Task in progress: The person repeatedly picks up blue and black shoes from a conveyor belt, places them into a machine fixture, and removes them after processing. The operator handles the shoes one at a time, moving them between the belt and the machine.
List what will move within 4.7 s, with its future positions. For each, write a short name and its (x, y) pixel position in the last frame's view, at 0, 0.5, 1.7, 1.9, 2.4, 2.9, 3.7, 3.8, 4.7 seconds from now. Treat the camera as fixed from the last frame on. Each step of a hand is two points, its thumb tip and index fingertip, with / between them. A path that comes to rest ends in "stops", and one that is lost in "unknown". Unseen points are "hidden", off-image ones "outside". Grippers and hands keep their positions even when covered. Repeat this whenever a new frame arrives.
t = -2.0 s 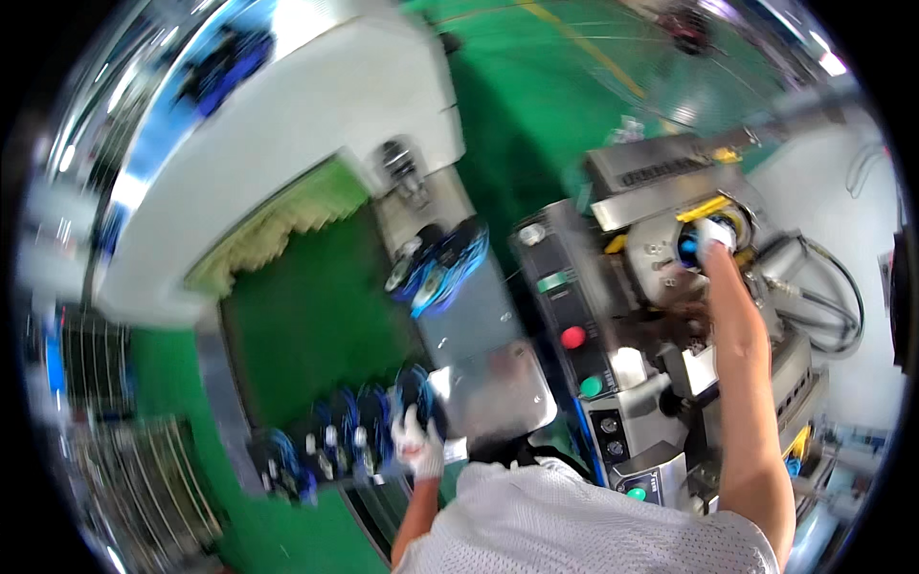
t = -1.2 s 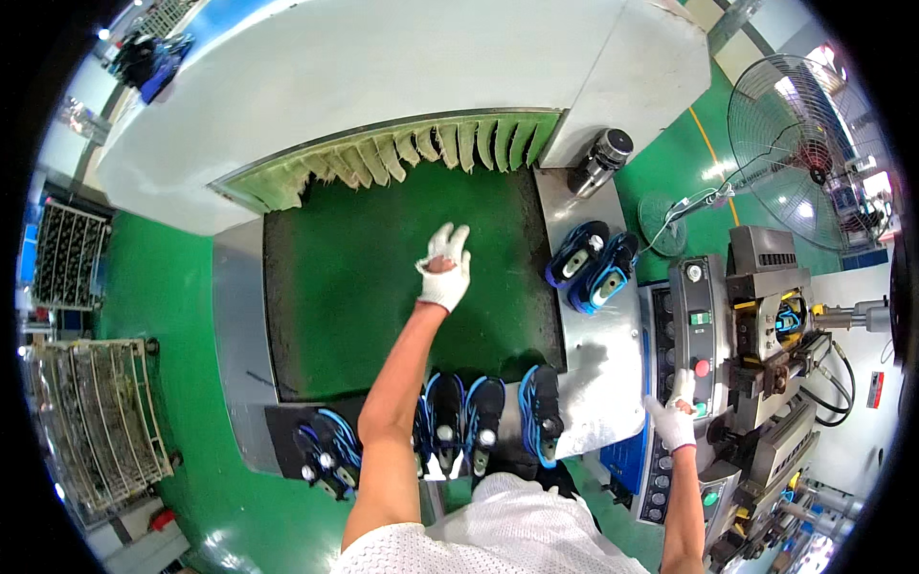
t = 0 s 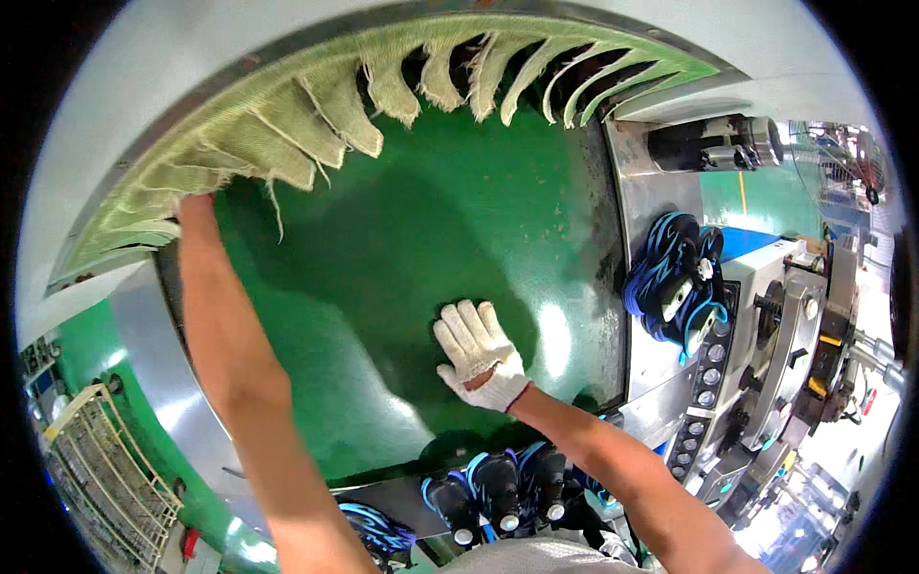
blue and black shoe: (600, 485) (600, 485) (600, 485) (600, 485) (600, 485) (600, 485) (598, 450) (595, 449) outside
blue and black shoe: hidden (424, 417) (690, 568) (691, 567) (766, 495) (758, 442) (786, 459) stops
blue and black shoe: hidden (796, 517) (771, 459) (766, 458) (771, 501) (640, 442) (672, 441) (666, 434) outside
left hand: (223, 159)/(202, 153) (404, 391)/(383, 370) (764, 460)/(778, 438) (761, 456)/(769, 439) (759, 503)/(774, 479) (628, 451)/(613, 428) (599, 453)/(602, 436) (594, 452)/(601, 434) outside
right hand: (447, 372)/(441, 324) (522, 478)/(539, 406) outside outside (767, 503)/(763, 498) (767, 439)/(761, 441) (644, 447)/(669, 429) (637, 444)/(660, 425) outside

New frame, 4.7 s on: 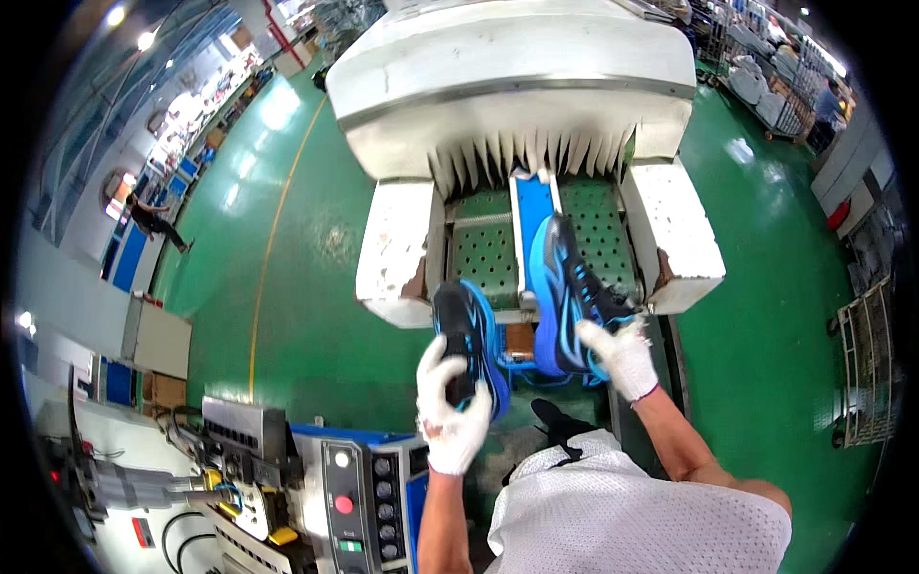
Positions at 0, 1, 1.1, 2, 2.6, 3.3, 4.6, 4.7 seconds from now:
blue and black shoe: (471, 344) (478, 183) stops
blue and black shoe: (574, 298) (579, 177) stops
black smartphone: hidden hidden hidden hidden (521, 354) (453, 496) (448, 503) (449, 503)
left hand: (479, 382)/(461, 361) (431, 442)/(439, 434) (433, 460)/(439, 451) (513, 415)/(508, 412) (496, 410)/(493, 407) (440, 513)/(438, 501) stops
right hand: (577, 332)/(587, 315) (429, 403)/(425, 425) (423, 428)/(425, 445) (544, 338)/(565, 330) (520, 366)/(535, 355) (478, 488)/(454, 473) (471, 498)/(447, 481) (472, 498)/(447, 482)

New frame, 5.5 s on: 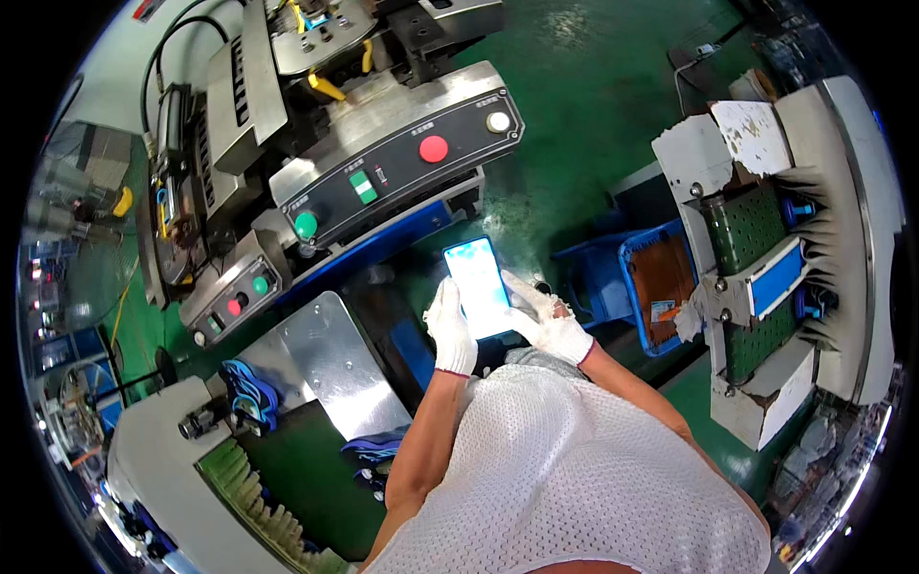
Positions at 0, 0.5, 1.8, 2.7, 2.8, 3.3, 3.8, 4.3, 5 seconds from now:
blue and black shoe: (161, 208) (161, 208) (161, 208) (161, 208) (161, 208) (161, 208) (158, 192) (240, 385) (340, 421)
black smartphone: (480, 287) (555, 270) hidden hidden hidden hidden hidden hidden hidden
blue and black shoe: hidden hidden hidden (287, 464) (276, 458) (178, 254) (258, 175) (112, 234) (144, 207)
left hand: (446, 283)/(459, 273) (536, 249)/(542, 251) (287, 457)/(279, 450) (309, 464)/(304, 467) (295, 465)/(293, 456) (162, 233)/(142, 225) (152, 189)/(137, 195) (251, 397)/(235, 406) (357, 416)/(348, 440)
right hand: (507, 318)/(506, 279) (566, 296)/(577, 269) (562, 270)/(565, 247) (332, 391)/(341, 375) (316, 411)/(327, 399) (232, 259)/(234, 235) (274, 196)/(280, 168) (172, 190)/(173, 181) (180, 164)/(185, 159)

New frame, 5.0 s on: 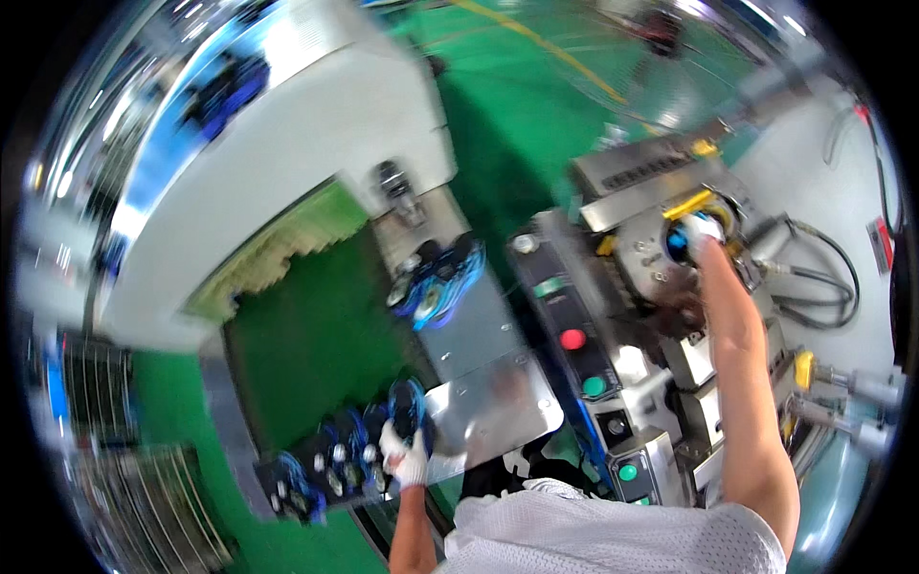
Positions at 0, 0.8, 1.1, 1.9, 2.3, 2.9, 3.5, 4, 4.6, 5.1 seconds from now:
blue and black shoe: (409, 415) (414, 447) (414, 447) (414, 447) (414, 447) (414, 447) (414, 447) (414, 447) (405, 434) (463, 423)
blue and black shoe: (760, 432) (760, 432) (760, 432) (760, 432) (760, 432) (744, 406) (668, 465) (463, 414) (469, 430) (505, 454)
blue and black shoe: (692, 237) hidden hidden hidden (708, 214) stops
blue and black shoe: hidden hidden hidden (246, 382) (575, 572) outside (791, 483) (765, 432) (759, 451) (759, 451)
left hand: (418, 434)/(388, 422) (237, 309)/(224, 309) (240, 318)/(236, 318) (339, 390)/(334, 394) (612, 483)/(645, 457) (747, 420)/(753, 388) (643, 484)/(651, 455) (468, 436)/(437, 417) (429, 470)/(395, 446) (448, 457)/(432, 423)
right hand: (684, 215)/(684, 216) (398, 375)/(397, 336) (330, 360)/(325, 336) (338, 426)/(338, 380) (554, 525)/(562, 519) outside (771, 451)/(768, 449) (758, 409)/(755, 411) (527, 476)/(564, 436) (496, 468)/(512, 477)

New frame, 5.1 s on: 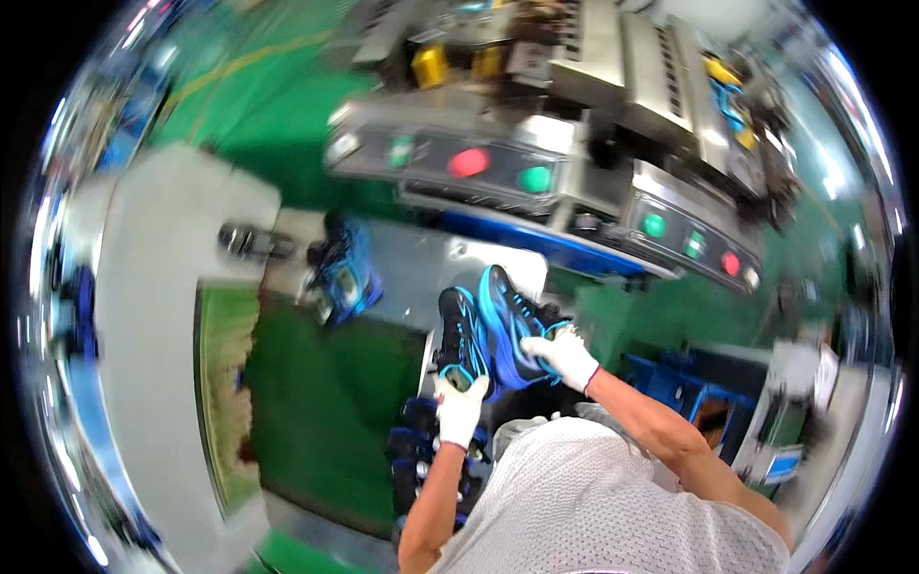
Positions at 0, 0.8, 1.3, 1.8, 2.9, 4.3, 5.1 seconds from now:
blue and black shoe: (462, 342) (815, 430) (820, 426) hidden hidden hidden hidden
blue and black shoe: (517, 327) (779, 492) (803, 478) hidden hidden hidden hidden
blue and black shoe: (455, 1) (455, 1) (455, 1) (455, 1) (455, 1) (455, 35) (389, 78)
blue and black shoe: hidden hidden hidden hidden (393, 396) (655, 139) (494, 39)
left hand: (484, 379)/(445, 369) (793, 428)/(809, 404) (705, 356)/(702, 339) (323, 389)/(309, 372) (398, 416)/(378, 409) (454, 58)/(432, 37) (388, 105)/(332, 96)
right hand: (524, 344)/(549, 339) (773, 485)/(765, 502) (737, 364)/(742, 348) (542, 341)/(543, 310) (476, 362)/(476, 341) (682, 185)/(649, 152) (507, 31)/(502, 30)

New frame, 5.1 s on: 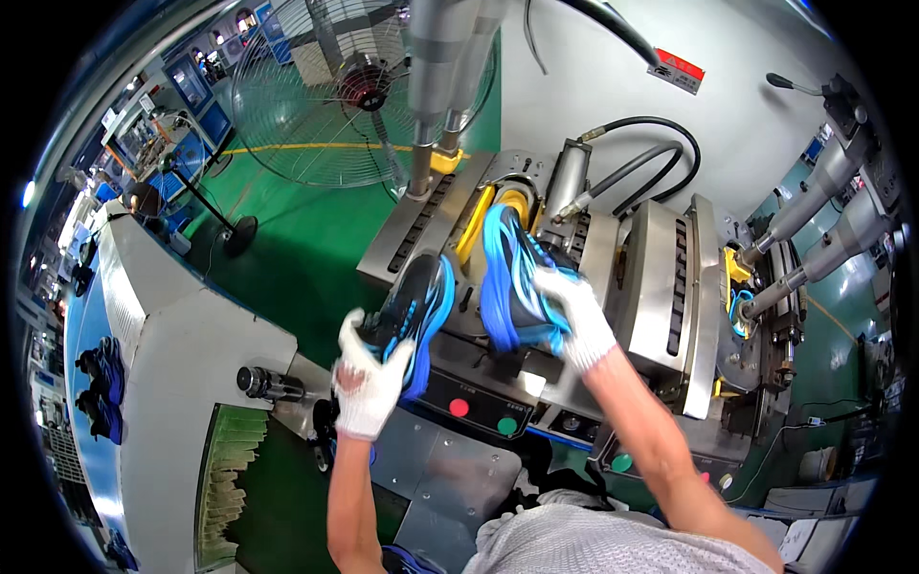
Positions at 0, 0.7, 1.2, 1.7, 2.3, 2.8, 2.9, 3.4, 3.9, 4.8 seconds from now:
blue and black shoe: (414, 323) (405, 542) (425, 550) stops
blue and black shoe: (741, 309) (741, 309) (741, 309) (741, 309) (741, 309) (741, 309) (741, 309) (741, 309) (741, 309) (591, 485)
blue and black shoe: (523, 283) (514, 230) (489, 222) stops
blue and black shoe: hidden hidden hidden hidden hidden (275, 552) (297, 566) (461, 555) (706, 500) (704, 313)
left hand: (409, 347)/(361, 315) (428, 546)/(404, 560) (314, 510)/(291, 503) (217, 514)/(214, 516) (248, 522)/(245, 519) (251, 547)/(261, 545) (270, 558)/(278, 558) (500, 557)/(498, 535) (713, 347)/(694, 310) (554, 519)/(506, 485)
right hand: (536, 280)/(533, 272) (496, 207)/(500, 208) (516, 421)/(506, 379) (312, 539)/(292, 518) (322, 532)/(300, 521) (311, 546)/(301, 525) (322, 568)/(319, 538) (474, 566)/(484, 532) (702, 527)/(698, 514) (703, 310)/(707, 310)

